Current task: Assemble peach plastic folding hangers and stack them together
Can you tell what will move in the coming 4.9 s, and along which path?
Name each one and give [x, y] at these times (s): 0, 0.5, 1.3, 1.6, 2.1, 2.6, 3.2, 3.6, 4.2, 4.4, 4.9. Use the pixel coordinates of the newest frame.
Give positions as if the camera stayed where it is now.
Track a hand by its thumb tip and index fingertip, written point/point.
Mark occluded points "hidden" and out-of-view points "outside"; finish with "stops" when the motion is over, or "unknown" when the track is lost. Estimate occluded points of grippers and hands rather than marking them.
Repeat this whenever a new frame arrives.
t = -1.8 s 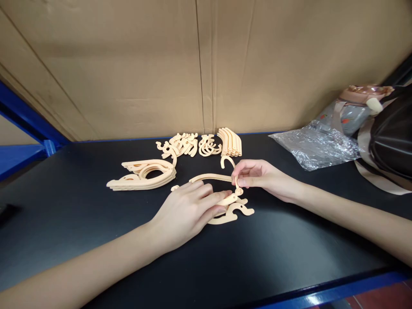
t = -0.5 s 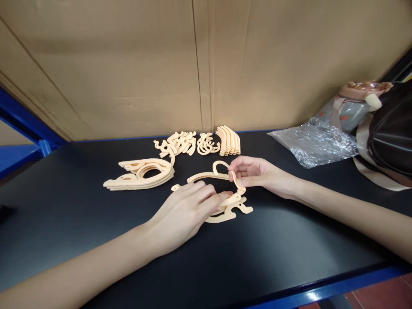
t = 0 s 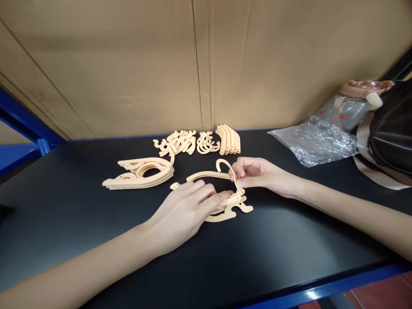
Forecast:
peach plastic hanger hook: [226, 162] [227, 162] [227, 161] [229, 161] [230, 157] [220, 153] [203, 144] [202, 144] [209, 155] [204, 152] [201, 154]
peach curved hanger arm: [227, 201] [226, 200] [226, 199] [225, 197] [223, 195] [204, 191] [198, 179] [197, 178] [184, 199] [181, 201] [180, 202]
peach curved hanger arm: [209, 174] [209, 174] [209, 174] [209, 174] [209, 174] [209, 174] [227, 179] [225, 176] [226, 177] [226, 179] [225, 182]
left hand: [219, 203]/[229, 194] [213, 200]/[229, 195] [213, 200]/[227, 192] [219, 202]/[226, 193] [217, 201]/[223, 192] [211, 193]/[215, 184] [204, 182]/[202, 161] [205, 183]/[205, 166] [206, 171]/[206, 178] [204, 175]/[204, 174] [202, 168]/[210, 172]
right hand: [236, 185]/[245, 179] [236, 186]/[246, 179] [236, 183]/[247, 180] [235, 184]/[245, 181] [235, 183]/[237, 179] [239, 173]/[235, 163] [242, 176]/[230, 174] [237, 175]/[231, 178] [232, 183]/[227, 178] [233, 182]/[227, 180] [232, 184]/[226, 182]

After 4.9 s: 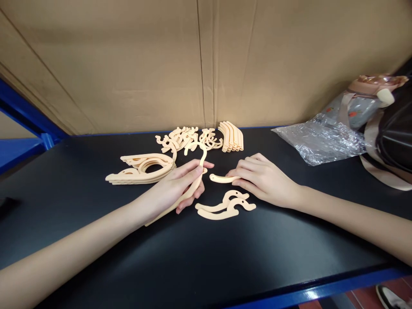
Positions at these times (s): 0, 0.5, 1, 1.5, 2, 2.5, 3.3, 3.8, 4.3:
peach plastic hanger hook: [204, 150] [208, 149] [210, 152] [210, 152] [214, 151] [214, 151] [219, 154] [223, 152] [231, 150]
peach curved hanger arm: [182, 198] [183, 203] [181, 208] [182, 208] [186, 200] [189, 196] [192, 197] [204, 192] [218, 189]
peach curved hanger arm: [227, 179] [227, 179] [227, 180] [226, 184] [226, 187] [226, 186] [229, 181] [232, 155] [236, 149]
left hand: [204, 165]/[213, 169] [211, 172]/[219, 170] [213, 180]/[222, 178] [215, 181]/[222, 184] [213, 183]/[218, 194] [211, 181]/[219, 188] [214, 185]/[215, 201] [217, 188]/[221, 197] [220, 196]/[223, 190]
right hand: [234, 181]/[229, 180] [235, 180]/[229, 176] [236, 179]/[231, 176] [237, 181]/[229, 178] [235, 188]/[227, 182] [234, 188]/[229, 182] [236, 183]/[230, 173] [232, 194]/[219, 178] [237, 171]/[241, 168]

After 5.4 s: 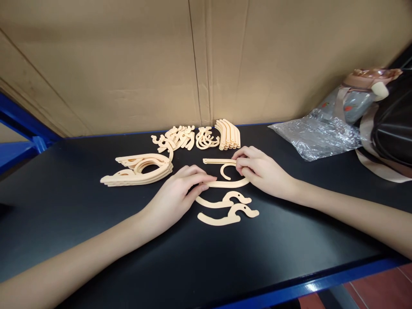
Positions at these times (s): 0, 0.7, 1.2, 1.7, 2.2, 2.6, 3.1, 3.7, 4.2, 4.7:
peach plastic hanger hook: [223, 167] [228, 176] [227, 177] [228, 175] [228, 173] [228, 173] hidden hidden hidden hidden
peach notched hanger end piece: [226, 201] [226, 203] [224, 199] [217, 191] [208, 184] [207, 187] [214, 184] [205, 190] stops
left hand: [208, 184]/[217, 182] [221, 212]/[215, 209] [217, 202]/[214, 204] [208, 184]/[208, 187] [197, 174]/[198, 182] [222, 198]/[207, 188] [215, 189]/[205, 196] [220, 198]/[193, 203] stops
right hand: [243, 167]/[242, 177] [240, 174]/[233, 181] [246, 178]/[235, 187] [240, 187]/[234, 191] [232, 193]/[233, 189] [230, 193]/[230, 190] [228, 192]/[224, 185] [231, 192]/[231, 191] [232, 193]/[230, 192] [231, 192]/[228, 189]

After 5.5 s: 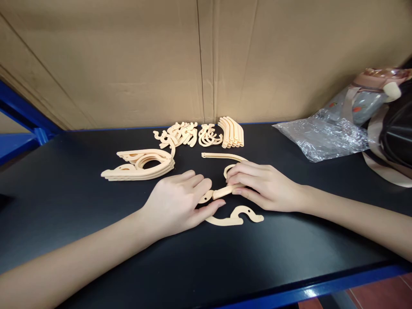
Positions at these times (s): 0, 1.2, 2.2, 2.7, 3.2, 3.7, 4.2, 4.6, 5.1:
peach plastic hanger hook: [226, 171] [208, 165] [217, 164] [216, 169] [213, 184] [200, 189] hidden hidden hidden
peach curved hanger arm: [225, 191] [224, 191] [208, 161] [209, 161] [208, 167] [208, 172] [206, 170] [190, 173] [190, 172]
peach curved hanger arm: [226, 155] [206, 154] [223, 171] [219, 181] [210, 203] [204, 202] [213, 200] [215, 207] [218, 199]
peach notched hanger end piece: [205, 197] [216, 175] [214, 160] [215, 162] [213, 171] [208, 178] hidden hidden hidden
peach notched hanger end piece: [235, 220] [235, 220] [235, 220] [235, 220] [222, 222] [264, 190] [263, 185] [249, 192] [240, 177]
left hand: [220, 196]/[202, 199] [219, 214]/[214, 207] [204, 176]/[208, 172] [210, 180]/[211, 179] [204, 174]/[207, 176] [191, 177]/[200, 185] [218, 205]/[216, 200] [221, 213]/[210, 211] [218, 206]/[217, 204]
right hand: [236, 191]/[230, 189] [231, 188]/[226, 166] [249, 182]/[225, 189] [241, 183]/[218, 178] [237, 214]/[226, 210] [252, 176]/[255, 190] [249, 193]/[258, 191] [247, 199]/[246, 199] [241, 183]/[238, 183]

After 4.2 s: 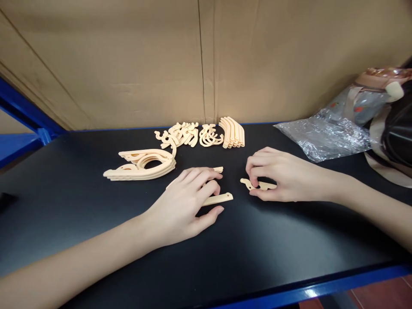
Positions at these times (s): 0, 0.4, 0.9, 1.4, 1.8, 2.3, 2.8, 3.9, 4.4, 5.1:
peach curved hanger arm: [207, 170] [192, 173] [191, 172] stops
peach notched hanger end piece: [263, 185] [250, 192] [241, 177] [239, 188] [239, 189] [236, 192] [237, 195] [235, 190] [235, 187] [235, 191]
left hand: [219, 205]/[217, 200] [222, 213]/[211, 211] [219, 206]/[218, 204] [219, 204]/[216, 203] [220, 203]/[219, 202] [220, 205]/[218, 205] [219, 205]/[219, 205] [220, 205]/[216, 204] stops
right hand: [249, 193]/[258, 191] [248, 199]/[246, 199] [242, 183]/[239, 183] [240, 195]/[235, 198] [240, 196]/[236, 201] [242, 197]/[234, 197] [243, 202]/[231, 193] [241, 194]/[233, 197] [241, 188]/[243, 201] [241, 192]/[244, 205]

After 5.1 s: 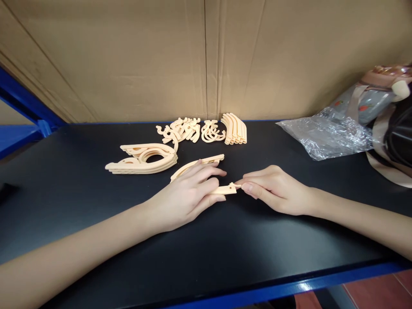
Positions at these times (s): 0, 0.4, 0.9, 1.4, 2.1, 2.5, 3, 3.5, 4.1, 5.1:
peach plastic hanger hook: hidden hidden hidden hidden hidden [218, 182] [219, 187] [221, 185] [221, 185] [232, 179]
peach curved hanger arm: [191, 164] [193, 164] [193, 164] [194, 164] [206, 158] [211, 152] [209, 172] [208, 171] [206, 171] [238, 170]
peach curved hanger arm: [220, 190] [221, 192] [222, 193] [222, 195] [216, 197] [216, 217] [205, 231] [208, 234] [209, 224] [233, 201]
peach notched hanger end piece: hidden hidden hidden hidden hidden [214, 159] [222, 176] [220, 172] [219, 171] [231, 171]
peach notched hanger end piece: [238, 185] [239, 189] [240, 192] [241, 194] [246, 198] [227, 188] [225, 207] [229, 218] [241, 229] [221, 178]
left hand: [222, 197]/[217, 198] [223, 199]/[218, 199] [223, 200]/[222, 196] [224, 201]/[219, 198] [224, 200]/[216, 193] [210, 179]/[214, 167] [210, 174]/[212, 173] [208, 172]/[207, 173] [208, 173]/[208, 173] [217, 185]/[220, 170]
right hand: [243, 187]/[246, 200] [246, 193]/[234, 192] [245, 200]/[234, 186] [244, 203]/[235, 187] [243, 203]/[241, 197] [247, 222]/[239, 219] [245, 240]/[234, 240] [238, 271]/[230, 236] [251, 248]/[225, 245] [242, 176]/[236, 168]

